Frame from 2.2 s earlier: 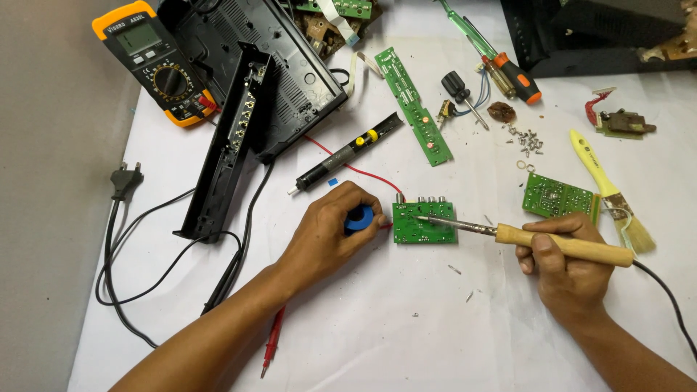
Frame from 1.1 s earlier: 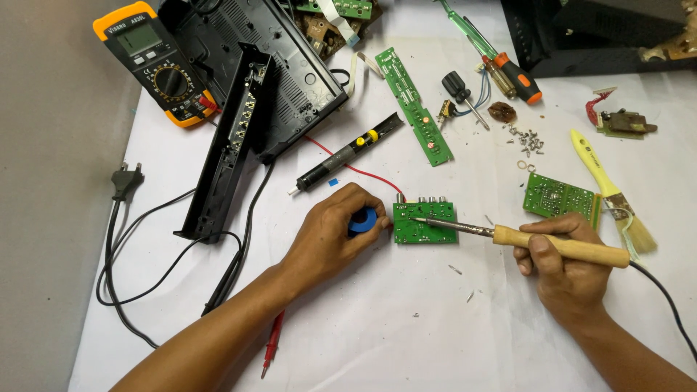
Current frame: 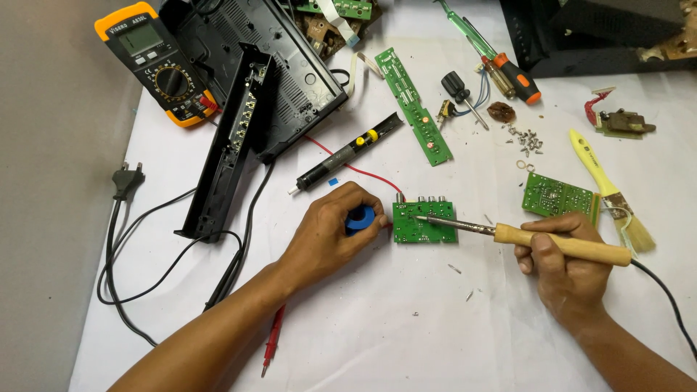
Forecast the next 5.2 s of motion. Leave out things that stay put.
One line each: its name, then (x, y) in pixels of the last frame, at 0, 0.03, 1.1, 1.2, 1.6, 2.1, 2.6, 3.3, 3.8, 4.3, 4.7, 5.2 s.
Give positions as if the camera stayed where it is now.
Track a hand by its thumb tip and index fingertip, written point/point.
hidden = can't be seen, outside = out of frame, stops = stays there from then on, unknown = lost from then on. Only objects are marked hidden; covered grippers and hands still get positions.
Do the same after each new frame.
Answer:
wooden-handled soldering iron: (524, 237) (523, 238) (521, 239) (522, 239) (529, 238) (513, 246) stops
right hand: (539, 233)/(535, 232) (539, 233)/(534, 232) (535, 235)/(533, 233) (536, 235)/(532, 233) (546, 234)/(542, 233) (527, 242)/(524, 239) stops

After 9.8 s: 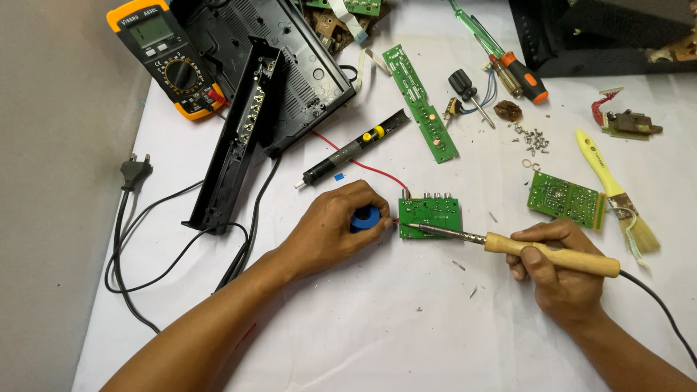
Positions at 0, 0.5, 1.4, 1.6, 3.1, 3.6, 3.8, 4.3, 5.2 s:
wooden-handled soldering iron: (513, 247) (512, 247) (529, 241) (529, 241) (557, 223) (577, 235) stops
blue solder wire spool: (366, 218) (363, 213) (373, 228) (371, 229) (361, 209) (361, 207) (370, 216) (377, 227) (355, 203)
left hand: (387, 224)/(384, 221) (384, 220)/(382, 220) (395, 232)/(392, 224) (395, 232)/(392, 224) (391, 222)/(395, 214) (395, 224)/(396, 212) (398, 227)/(397, 219) (396, 232)/(401, 219) (379, 210)/(382, 205)
right hand: (527, 245)/(523, 240) (527, 245)/(523, 240) (548, 235)/(540, 234) (548, 235)/(538, 235) (584, 217)/(571, 222) (608, 231)/(592, 233) (615, 232)/(601, 236) stops

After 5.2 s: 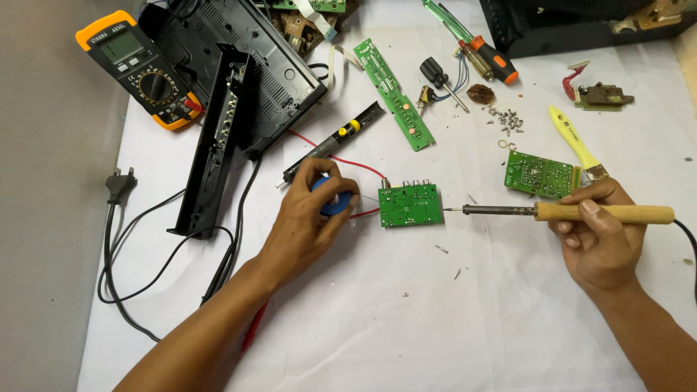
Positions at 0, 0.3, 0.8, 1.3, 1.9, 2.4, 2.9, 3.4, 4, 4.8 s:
wooden-handled soldering iron: (560, 211) (559, 212) (553, 216) stops
blue solder wire spool: (331, 196) (347, 214) (384, 223) (391, 226) (393, 223) (394, 224) (393, 222) (396, 224) (397, 223) (390, 222)
left hand: (355, 201)/(358, 196) (364, 219)/(369, 207) (399, 220)/(400, 212) (407, 223)/(408, 216) stops
right hand: (587, 206)/(577, 208) (585, 207)/(574, 208) (579, 209)/(569, 212) (575, 208)/(565, 211) stops

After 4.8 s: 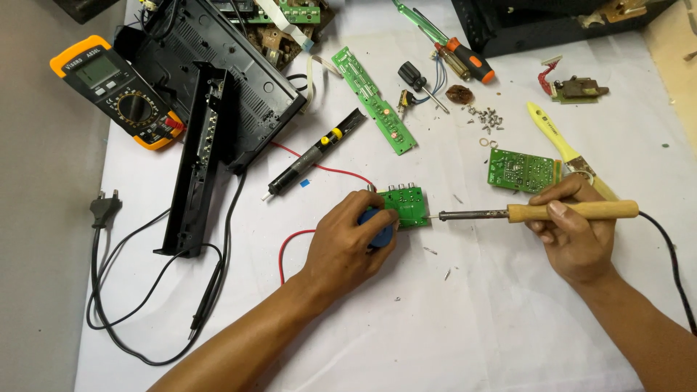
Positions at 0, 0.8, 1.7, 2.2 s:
wooden-handled soldering iron: (533, 212) (540, 191) (530, 218) (527, 216)
blue solder wire spool: (376, 228) (369, 256) (357, 231) (342, 227)
left hand: (392, 228)/(394, 219) (387, 260)/(392, 253) (377, 227)/(375, 220) (361, 222)/(358, 216)
right hand: (555, 205)/(545, 206) (578, 185)/(559, 184) (553, 211)/(543, 211) (552, 210)/(538, 208)

